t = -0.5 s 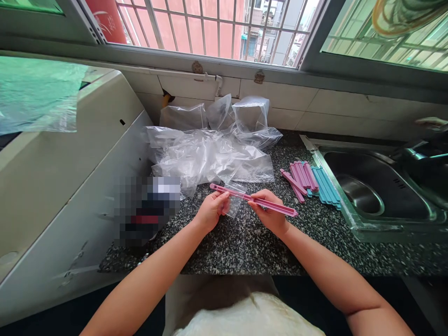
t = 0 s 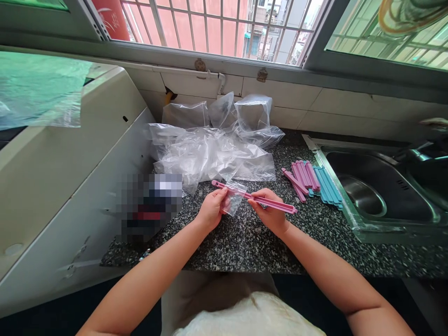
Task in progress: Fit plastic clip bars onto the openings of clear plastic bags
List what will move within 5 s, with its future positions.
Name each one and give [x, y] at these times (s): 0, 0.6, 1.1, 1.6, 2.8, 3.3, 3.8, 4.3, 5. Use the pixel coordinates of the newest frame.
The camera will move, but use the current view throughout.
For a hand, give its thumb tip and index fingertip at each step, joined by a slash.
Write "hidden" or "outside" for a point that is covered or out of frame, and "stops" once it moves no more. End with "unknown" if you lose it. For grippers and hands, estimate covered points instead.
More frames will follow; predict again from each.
pink plastic clip bar: [251, 197] [249, 197] [249, 197] [248, 196] [233, 192] stops
left hand: [232, 188]/[226, 197] [233, 190]/[227, 197] [232, 190]/[226, 197] [230, 189]/[224, 199] [232, 192]/[227, 205] [233, 193]/[229, 205] [235, 195]/[232, 202] stops
right hand: [249, 199]/[250, 199] [248, 199]/[249, 200] [248, 199]/[249, 199] [252, 200]/[251, 197] [251, 201]/[248, 196] [250, 204]/[244, 196] stops

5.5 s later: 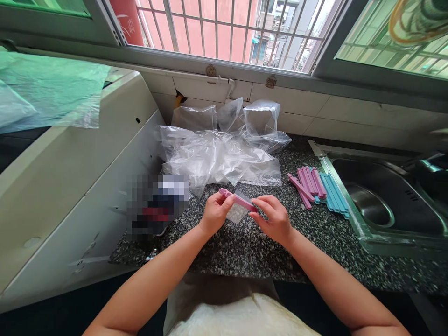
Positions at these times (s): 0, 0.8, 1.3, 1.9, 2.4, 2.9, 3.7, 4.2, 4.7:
pink plastic clip bar: [239, 200] [240, 205] [243, 207] [241, 206] [241, 206] [242, 206] [278, 175] [309, 146] [302, 146]
small clear plastic bag: [237, 211] [236, 213] [238, 215] [237, 215] [236, 217] [237, 217] [267, 179] [300, 150] [295, 148]
left hand: [237, 195]/[231, 206] [236, 196]/[231, 204] [237, 197]/[234, 205] [239, 198]/[233, 208] [239, 198]/[232, 209] [238, 197]/[235, 206] [272, 183]/[267, 185] [304, 153]/[302, 150] [299, 152]/[296, 145]
right hand: [253, 211]/[250, 201] [251, 211]/[251, 213] [255, 207]/[254, 215] [248, 214]/[249, 217] [248, 214]/[249, 217] [249, 213]/[250, 217] [281, 185]/[281, 185] [305, 150]/[308, 152] [298, 150]/[303, 152]

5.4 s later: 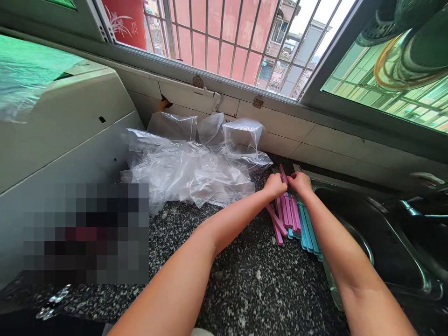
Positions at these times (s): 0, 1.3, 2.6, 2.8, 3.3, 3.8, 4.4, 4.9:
large clear plastic bag: hidden [209, 176] [165, 299] [164, 301] [156, 297] [186, 298] outside outside
left hand: [285, 184]/[283, 179] [204, 156]/[208, 159] outside outside [114, 281]/[121, 288] [152, 231]/[159, 228] [200, 230]/[206, 253] [38, 294]/[70, 279]

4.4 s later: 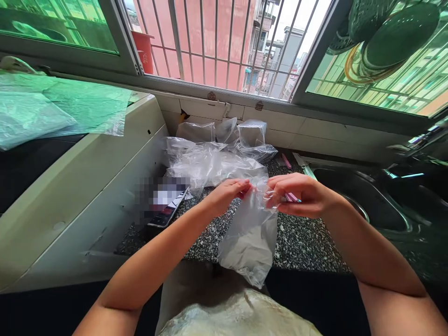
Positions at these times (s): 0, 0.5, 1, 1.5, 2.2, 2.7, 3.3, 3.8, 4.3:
large clear plastic bag: [250, 233] [232, 228] [198, 256] [214, 234] [245, 224] [232, 222] [231, 212] [242, 213] [251, 217]
left hand: [250, 180]/[253, 195] [201, 194]/[201, 198] [145, 205]/[145, 209] [162, 211]/[160, 215] [208, 195]/[202, 197] [209, 194]/[204, 193] [203, 216]/[197, 222] [220, 229]/[219, 225] [256, 224]/[241, 211]
right hand: [277, 209]/[276, 212] [255, 215]/[254, 210] [252, 230]/[253, 229] [263, 209]/[266, 210] [269, 196]/[266, 191] [236, 199]/[240, 199] [238, 188]/[240, 190] [240, 189]/[243, 191] [246, 189]/[246, 192]

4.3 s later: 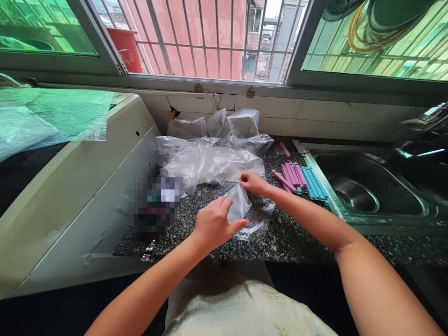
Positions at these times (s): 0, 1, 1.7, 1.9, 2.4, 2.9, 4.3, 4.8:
large clear plastic bag: [245, 211] [239, 208] [235, 208] [232, 206] [231, 206] [231, 206] [233, 207] [224, 211]
left hand: [247, 219]/[232, 206] [254, 204]/[254, 209] [255, 214]/[249, 210] [251, 221]/[245, 214] [245, 216]/[243, 220] [246, 210]/[245, 216] [264, 210]/[264, 215] [248, 230]/[245, 234]
right hand: [241, 183]/[241, 185] [272, 202]/[274, 202] [261, 197]/[268, 198] [259, 197]/[265, 198] [270, 203]/[273, 207] [262, 194]/[258, 192] [258, 201]/[260, 199] [256, 194]/[248, 190]

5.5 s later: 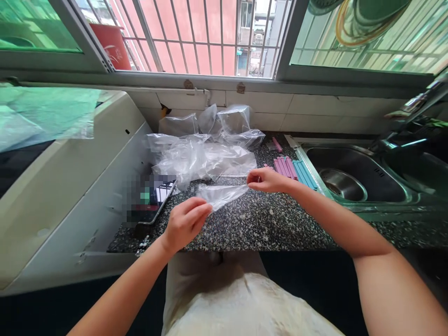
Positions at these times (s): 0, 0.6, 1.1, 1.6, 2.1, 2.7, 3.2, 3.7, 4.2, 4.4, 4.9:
large clear plastic bag: [222, 196] [198, 192] [213, 194] [225, 184] [232, 184] [227, 189] [231, 195] [229, 201] [226, 201] [225, 202] [224, 207]
left hand: [208, 211]/[213, 210] [174, 188]/[176, 190] [185, 179]/[189, 182] [208, 177]/[204, 180] [214, 172]/[214, 176] [217, 174]/[217, 178] [220, 169]/[218, 174] [220, 175]/[219, 177] [216, 174]/[214, 179] [216, 174]/[214, 179] [219, 180]/[221, 172]
right hand: [250, 186]/[249, 186] [234, 178]/[236, 183] [240, 168]/[244, 173] [250, 165]/[253, 169] [257, 166]/[259, 169] [231, 174]/[236, 178] [234, 170]/[237, 174] [229, 174]/[233, 179] [231, 175]/[234, 179] [231, 174]/[235, 179] [228, 179]/[232, 183]

